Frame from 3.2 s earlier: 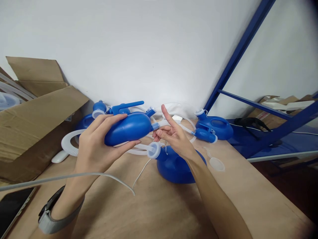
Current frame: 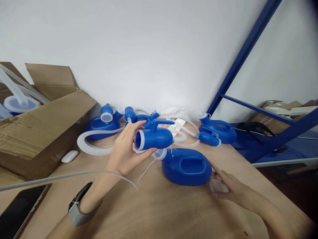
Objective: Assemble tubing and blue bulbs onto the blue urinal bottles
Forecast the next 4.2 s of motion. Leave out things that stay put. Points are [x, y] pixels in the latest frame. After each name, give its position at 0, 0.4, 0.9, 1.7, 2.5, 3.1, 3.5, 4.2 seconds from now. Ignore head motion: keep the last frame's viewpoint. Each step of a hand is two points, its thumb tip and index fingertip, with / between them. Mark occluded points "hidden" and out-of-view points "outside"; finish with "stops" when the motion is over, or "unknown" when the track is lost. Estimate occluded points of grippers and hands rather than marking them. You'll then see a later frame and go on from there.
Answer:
blue bulb receiver with handle: [155, 139] [155, 138] [154, 140] [151, 137] [158, 140] [158, 138] [157, 139] [158, 145]
translucent cap with tether: [218, 187] [226, 164] [139, 148] [132, 137] [140, 141] [141, 138] [140, 139] [145, 153]
left hand: [155, 146]/[147, 122] [155, 146]/[148, 122] [157, 152]/[147, 124] [146, 141]/[142, 125] [159, 146]/[152, 121] [151, 137]/[148, 114] [150, 136]/[147, 126] [156, 147]/[159, 135]
right hand: [213, 188]/[205, 163] [226, 173]/[219, 154] [140, 160]/[135, 146] [157, 152]/[162, 112] [156, 152]/[155, 131] [156, 150]/[157, 128] [155, 151]/[155, 129] [159, 132]/[159, 133]

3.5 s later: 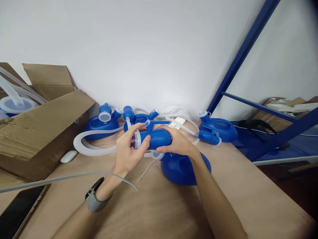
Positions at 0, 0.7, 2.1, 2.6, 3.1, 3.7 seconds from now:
blue bulb receiver with handle: [156, 139] [155, 145] [154, 143] [134, 130] [142, 141] [146, 135]
translucent cap with tether: [137, 139] [142, 153] [135, 145] [113, 126] [124, 139] [127, 137]
translucent corrugated tube: hidden hidden hidden [137, 150] [143, 154] [145, 152]
left hand: [148, 136]/[145, 126] [153, 148]/[156, 135] [149, 144]/[146, 129] [127, 121]/[119, 112] [142, 142]/[138, 136] [148, 141]/[139, 128]
right hand: [153, 151]/[154, 128] [157, 132]/[157, 133] [159, 126]/[157, 128] [179, 157]/[173, 133] [183, 162]/[173, 136] [181, 163]/[177, 128]

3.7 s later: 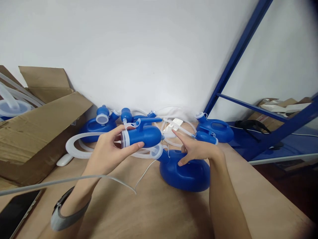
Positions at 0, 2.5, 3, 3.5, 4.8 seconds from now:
blue bulb receiver with handle: [143, 137] hidden [240, 186] stops
blue urinal bottle: [185, 171] hidden [274, 197] [252, 189] [252, 189]
translucent cap with tether: [125, 139] hidden [224, 194] stops
translucent corrugated tube: [142, 154] hidden [229, 119] stops
left hand: [145, 143]/[135, 130] [148, 163]/[152, 145] [145, 174]/[147, 152] [144, 175]/[147, 155] [140, 172]/[144, 155]

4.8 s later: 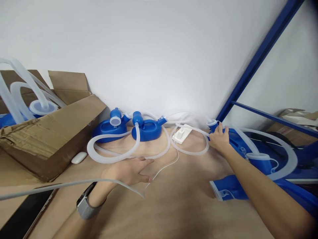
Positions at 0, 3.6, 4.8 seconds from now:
blue bulb receiver with handle: [217, 141] hidden [160, 141]
translucent corrugated tube: [194, 153] [83, 157] [70, 163]
left hand: [152, 178]/[154, 160] [178, 215]/[172, 209] [150, 139]/[144, 136]
right hand: [209, 139]/[214, 134] [134, 134]/[138, 144] [167, 130]/[162, 128]

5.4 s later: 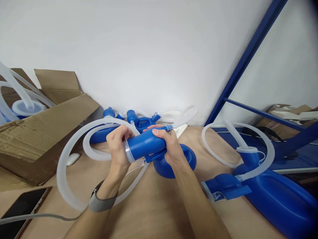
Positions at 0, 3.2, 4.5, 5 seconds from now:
blue bulb receiver with handle: [147, 143] [164, 134] [173, 138] [159, 133]
blue urinal bottle: [173, 162] [173, 162] [173, 162] [167, 170]
translucent corrugated tube: [62, 169] [67, 178] [74, 180] [101, 200]
left hand: [127, 127]/[125, 142] [150, 144]/[149, 148] unknown
right hand: [152, 129]/[149, 129] [174, 120]/[169, 125] [178, 123]/[177, 128] [169, 120]/[165, 125]

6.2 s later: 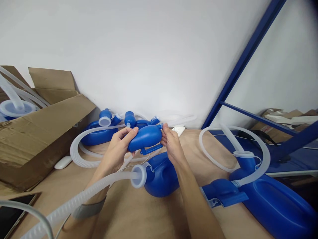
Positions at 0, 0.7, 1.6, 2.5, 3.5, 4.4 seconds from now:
blue bulb receiver with handle: [146, 137] [145, 135] [149, 134] [143, 132] [147, 137] [155, 149]
translucent corrugated tube: [75, 203] [75, 205] [89, 204] [91, 199] [92, 201] [96, 202]
left hand: [142, 126]/[138, 136] [142, 129]/[138, 131] [150, 141]/[148, 133] [145, 130]/[138, 127] [149, 134]/[142, 133] [157, 149]/[154, 139]
right hand: [162, 121]/[169, 138] [165, 119]/[170, 137] [166, 118]/[172, 135] [164, 126]/[165, 136] [162, 126]/[165, 136] [200, 116]/[192, 135]

